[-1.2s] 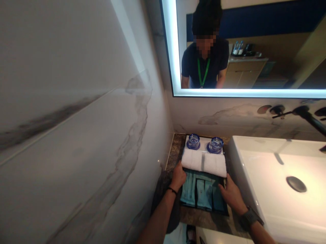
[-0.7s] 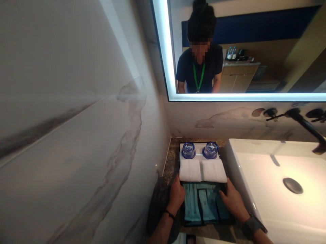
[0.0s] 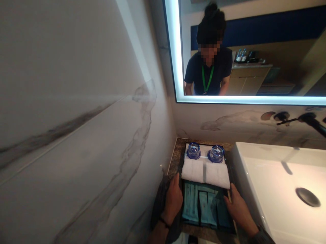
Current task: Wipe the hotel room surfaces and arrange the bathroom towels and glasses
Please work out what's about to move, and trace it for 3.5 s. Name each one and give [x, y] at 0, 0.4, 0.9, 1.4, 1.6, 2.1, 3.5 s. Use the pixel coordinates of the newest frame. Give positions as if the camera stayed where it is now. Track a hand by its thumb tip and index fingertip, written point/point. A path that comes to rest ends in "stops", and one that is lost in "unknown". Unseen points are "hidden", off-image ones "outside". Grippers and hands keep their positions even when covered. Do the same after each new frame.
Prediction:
grey cleaning cloth: [160, 202] [168, 202] [177, 152] [206, 133] [202, 133] hidden [165, 218]
left hand: [176, 189]/[179, 176] [169, 221]/[177, 198] [174, 159]/[178, 151] [201, 138]/[209, 137] [198, 139]/[203, 139] unknown
right hand: [227, 194]/[231, 184] [241, 174]/[248, 166] [240, 163]/[241, 164] [239, 162]/[240, 163] [239, 162]/[241, 162] [239, 162]/[242, 162] [189, 152]/[187, 145]

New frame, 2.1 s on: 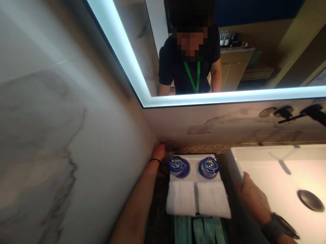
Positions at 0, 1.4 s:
blue-tinted drinking glass: [177, 166] [176, 173]
right hand: [240, 180]/[242, 177] [175, 176]/[171, 166]

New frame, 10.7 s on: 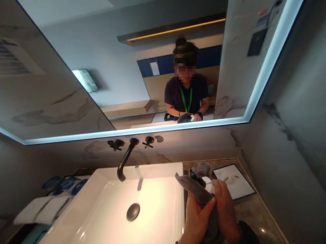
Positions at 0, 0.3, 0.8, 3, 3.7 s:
grey cleaning cloth: [200, 195] [212, 213] [203, 212] [143, 158] [165, 152]
white soap dispenser with black pump: [203, 183] [222, 201] [214, 198] [200, 172] [200, 170]
left hand: [212, 196]/[202, 182] [231, 220]/[224, 185] [211, 189]/[209, 179] [145, 158]/[144, 160] [191, 158]/[193, 159]

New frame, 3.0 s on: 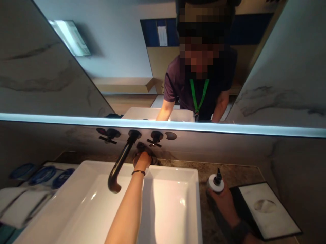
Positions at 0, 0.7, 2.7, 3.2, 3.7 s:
grey cleaning cloth: [145, 156] [178, 156] [258, 165] [278, 203] [254, 208]
black tissue box with white top: [264, 211] [264, 211] [258, 213] outside outside
left hand: [147, 155]/[145, 158] [215, 172]/[218, 172] [261, 166]/[255, 163] [294, 230]/[288, 215] [259, 223]/[262, 207]
right hand: [210, 187]/[216, 178] [212, 185]/[218, 176] outside/[271, 215] unknown

